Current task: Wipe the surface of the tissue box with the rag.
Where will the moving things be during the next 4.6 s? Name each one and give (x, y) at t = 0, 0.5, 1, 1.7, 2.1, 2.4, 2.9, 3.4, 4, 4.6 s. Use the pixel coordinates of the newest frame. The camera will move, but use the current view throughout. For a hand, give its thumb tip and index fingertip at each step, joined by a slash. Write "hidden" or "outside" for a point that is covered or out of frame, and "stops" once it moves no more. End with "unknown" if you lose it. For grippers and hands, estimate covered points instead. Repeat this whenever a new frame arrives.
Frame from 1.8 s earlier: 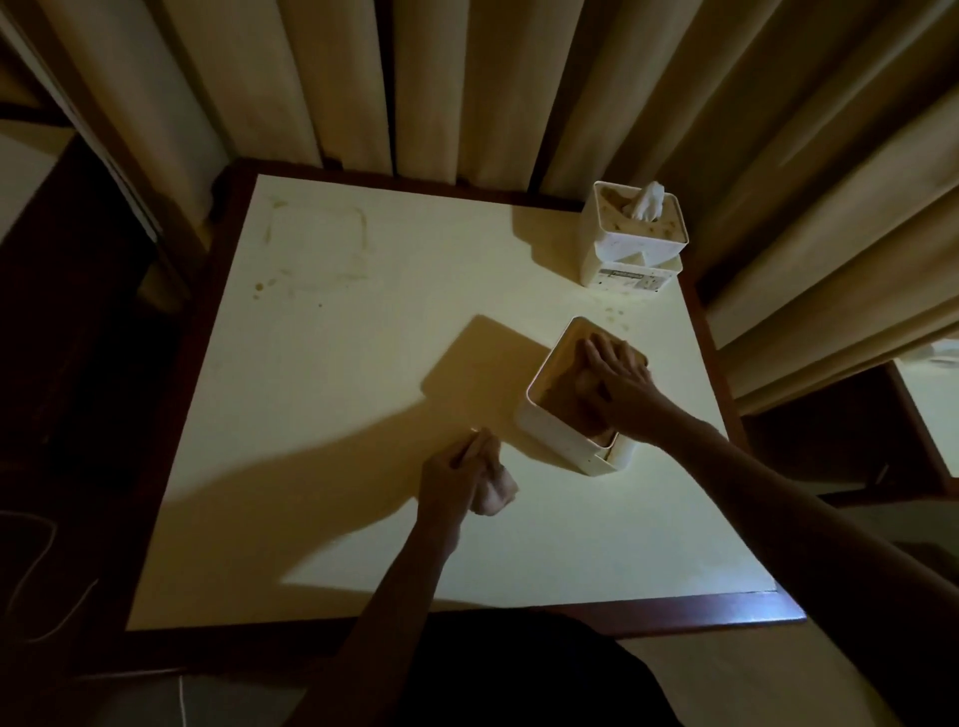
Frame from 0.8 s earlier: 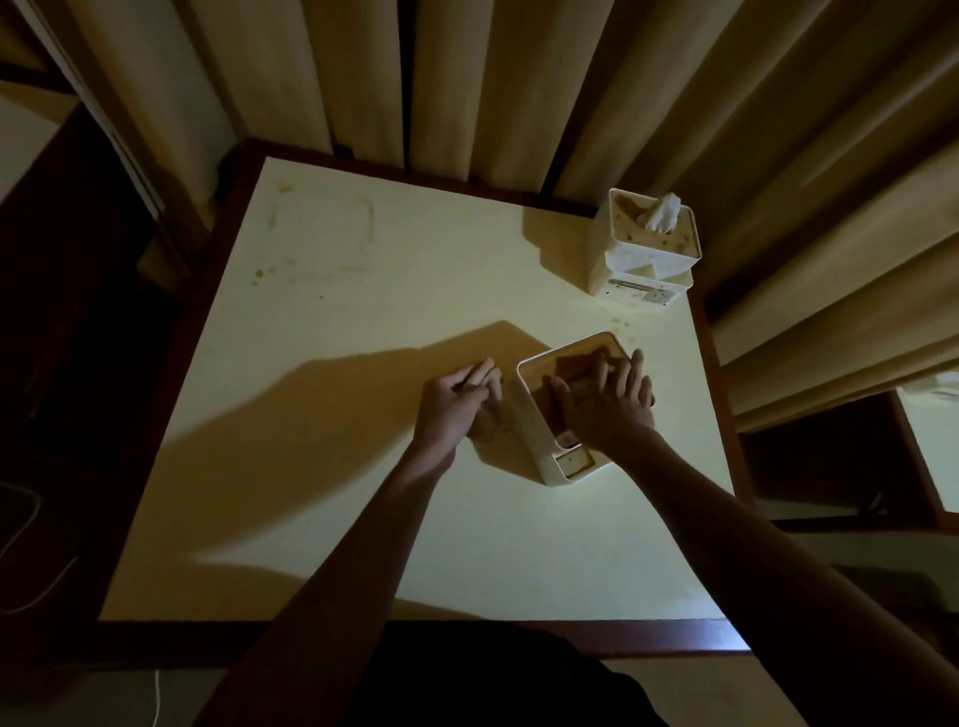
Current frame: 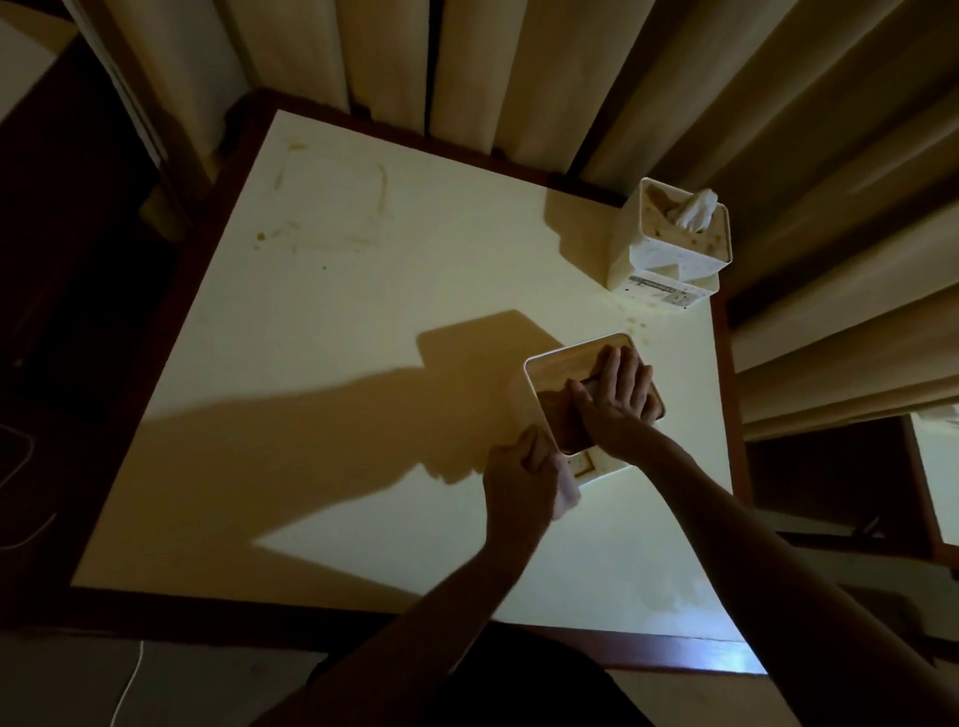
white tissue box with wooden lid: (584, 408) (585, 409) (585, 409) (582, 409) (582, 414) (582, 408) (585, 384) (584, 392) (578, 402) (576, 401)
small pinkish rag: (559, 483) (505, 440) (506, 428) (516, 534) (474, 481) (469, 486) (445, 486) (414, 429) (415, 411) (413, 405)
left hand: (550, 452)/(559, 449) (518, 427)/(529, 436) (499, 421)/(508, 429) (527, 496)/(527, 477) (469, 448)/(480, 445) (477, 449)/(474, 455) (458, 441)/(436, 482) (418, 402)/(412, 374) (424, 396)/(425, 379) (409, 406)/(412, 380)
right hand: (572, 378)/(616, 347) (571, 379)/(618, 348) (573, 379)/(618, 347) (564, 377)/(615, 349) (575, 437)/(587, 359) (573, 427)/(589, 353) (576, 347)/(633, 337) (580, 386)/(610, 342) (539, 418)/(580, 369) (575, 420)/(588, 372)

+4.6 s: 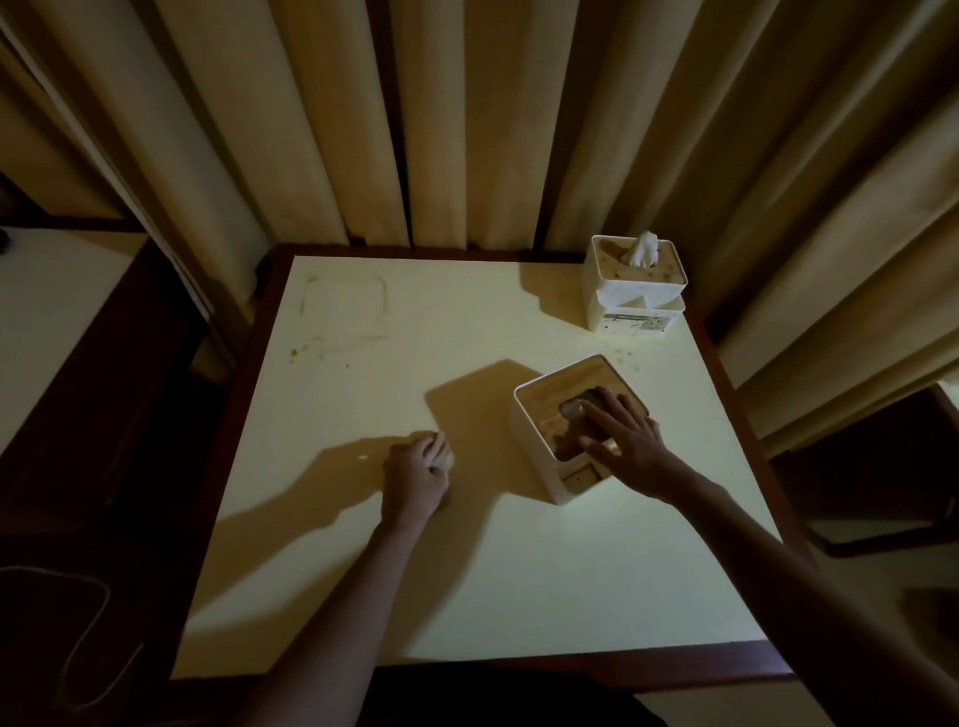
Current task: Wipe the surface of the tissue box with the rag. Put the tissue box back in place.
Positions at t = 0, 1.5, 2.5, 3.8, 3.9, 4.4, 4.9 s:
white tissue box with wooden lid: (577, 426) (585, 432) (577, 387) (584, 381) stops
small pinkish rag: (437, 457) (442, 476) (440, 463) (556, 418) (559, 421) (543, 433) (591, 449)
left hand: (436, 463)/(434, 441) (540, 459)/(540, 456) (451, 470)/(441, 454) (540, 407)/(535, 402) (539, 408)/(539, 408) (520, 426)/(537, 437) (584, 432)/(581, 445)
right hand: (579, 441)/(582, 399) (636, 491)/(645, 446) (613, 384)/(623, 357) stops

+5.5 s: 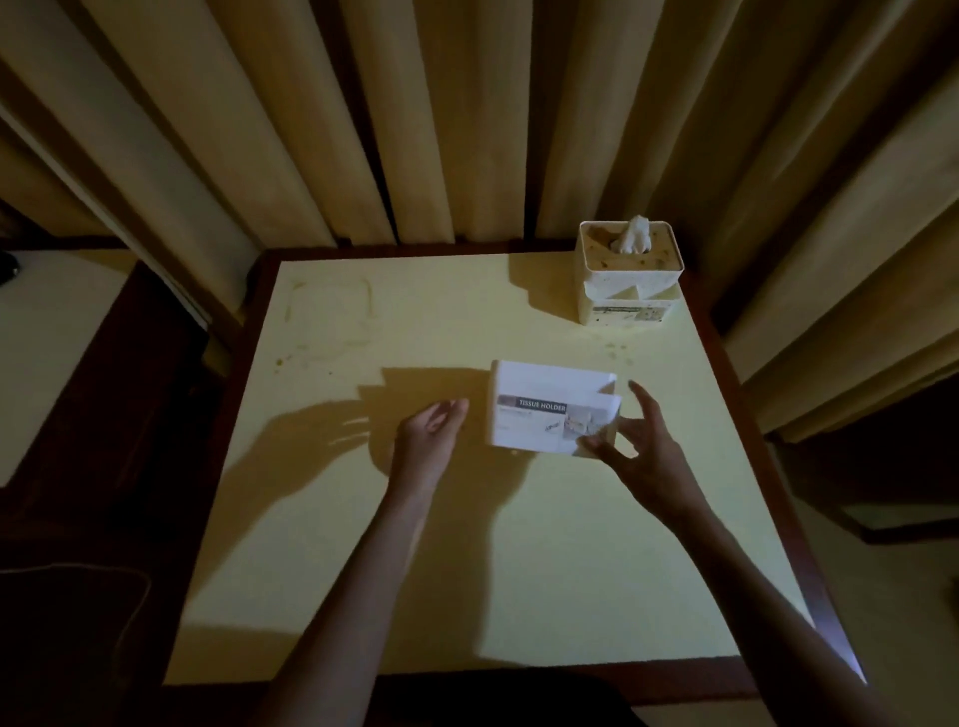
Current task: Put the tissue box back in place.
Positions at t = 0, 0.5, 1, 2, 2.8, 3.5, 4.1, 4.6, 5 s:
white tissue box with wooden lid: (551, 409) (545, 459) (546, 471) (542, 469) (543, 468) (544, 464) (428, 372) (319, 378) (291, 422)
small pinkish rag: (478, 454) (413, 451) stops
left hand: (463, 405)/(457, 406) (487, 508)/(483, 501) (488, 531)/(477, 511) (549, 443)/(557, 436) (505, 499)/(489, 449) (507, 506)/(484, 451) (383, 418)/(356, 369) (272, 413)/(254, 372) (233, 458)/(223, 418)
right hand: (585, 444)/(625, 388) (584, 521)/(605, 496) (586, 545)/(604, 515) (578, 469)/(606, 431) (602, 502)/(614, 468) (593, 490)/(600, 450) (476, 383)/(497, 336) (348, 387)/(379, 354) (328, 439)/(350, 398)

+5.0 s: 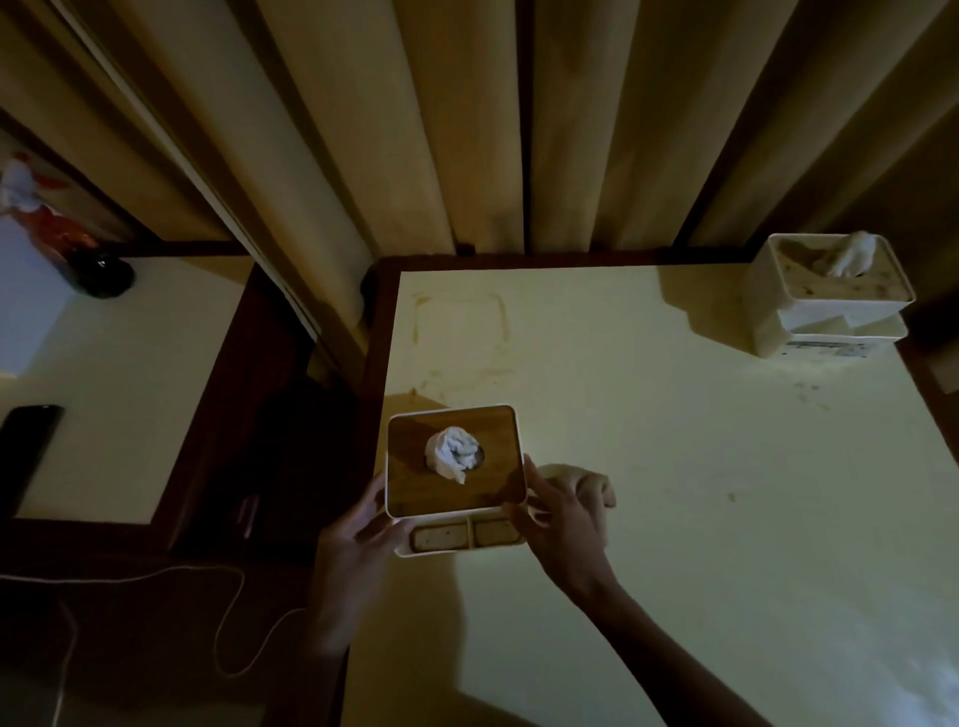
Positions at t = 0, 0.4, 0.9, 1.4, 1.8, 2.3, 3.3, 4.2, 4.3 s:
small pinkish rag: (587, 492) (587, 492) (606, 485) (589, 505) (402, 343) (396, 387) (432, 286) (376, 446) (377, 439)
left hand: (411, 528)/(391, 475) (410, 525)/(390, 471) (610, 492)/(621, 457) (602, 488)/(621, 479) (421, 302)/(409, 283) (398, 393)/(416, 374) (453, 311)/(460, 272) (396, 427)/(415, 387) (370, 444)/(387, 393)
right hand: (508, 506)/(524, 453) (508, 509)/(524, 454) (656, 506)/(646, 468) (672, 489)/(665, 452) (562, 416)/(560, 382) (549, 405)/(554, 372) (572, 393)/(580, 370) (560, 400)/(571, 369) (559, 412)/(562, 373)

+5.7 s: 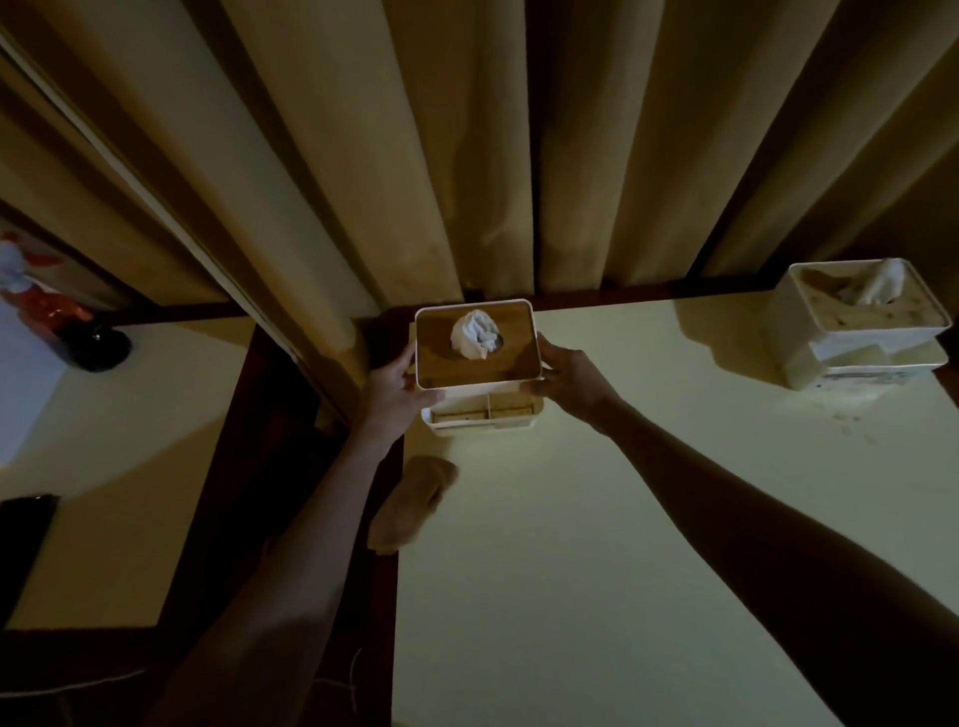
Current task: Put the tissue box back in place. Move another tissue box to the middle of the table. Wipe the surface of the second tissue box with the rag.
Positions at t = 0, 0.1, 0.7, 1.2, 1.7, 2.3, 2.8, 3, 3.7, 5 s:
white tissue box with stained wooden lid: (857, 325) (857, 325) (857, 325) (857, 325) (837, 322) (835, 354) (788, 543) (759, 576) (756, 599) (761, 604)
small pinkish rag: (412, 502) (412, 502) (412, 502) (412, 502) (412, 502) (412, 502) (412, 502) (412, 502) (412, 502) (440, 516)
left hand: (445, 398)/(420, 346) (442, 398)/(421, 347) (490, 401)/(447, 345) (776, 440)/(760, 406) (845, 346)/(782, 304) (845, 375)/(794, 348) (798, 613)/(731, 555) (764, 661)/(700, 592) (532, 604)/(507, 561) (485, 526)/(448, 510)
right hand: (521, 386)/(525, 333) (516, 385)/(520, 333) (546, 401)/(564, 353) (945, 422)/(932, 390) (943, 320)/(916, 304) outside/(948, 329) outside/(913, 530) (937, 635)/(880, 571) (811, 660)/(821, 574) (772, 645)/(744, 587)

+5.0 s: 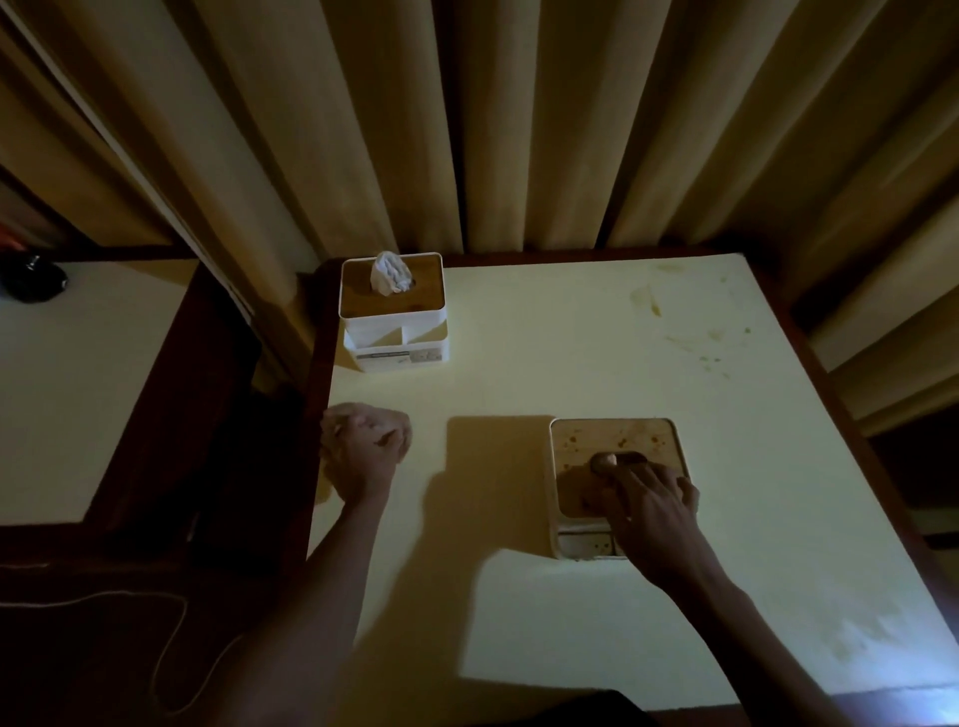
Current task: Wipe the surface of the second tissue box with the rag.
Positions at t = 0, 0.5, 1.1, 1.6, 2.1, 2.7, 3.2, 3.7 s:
white tissue box with stained wooden lid: (616, 487) (616, 490) (627, 492) (631, 489) (634, 487) (628, 486) (637, 487) (652, 480)
small pinkish rag: (360, 430) (444, 427) (565, 435) (571, 439) (566, 437) (576, 443) (573, 479) (591, 420)
left hand: (398, 435)/(366, 424) (449, 448)/(432, 421) (555, 435)/(561, 392) (581, 453)/(592, 429) (588, 430)/(586, 419) (588, 438)/(595, 440) (589, 491)/(590, 470) (596, 423)/(602, 427)
right hand: (597, 486)/(594, 462) (615, 475)/(607, 456) (644, 512)/(666, 408) (652, 526)/(659, 410) (657, 528)/(659, 407) (656, 530)/(658, 406) (655, 531)/(685, 424) (698, 535)/(685, 422)

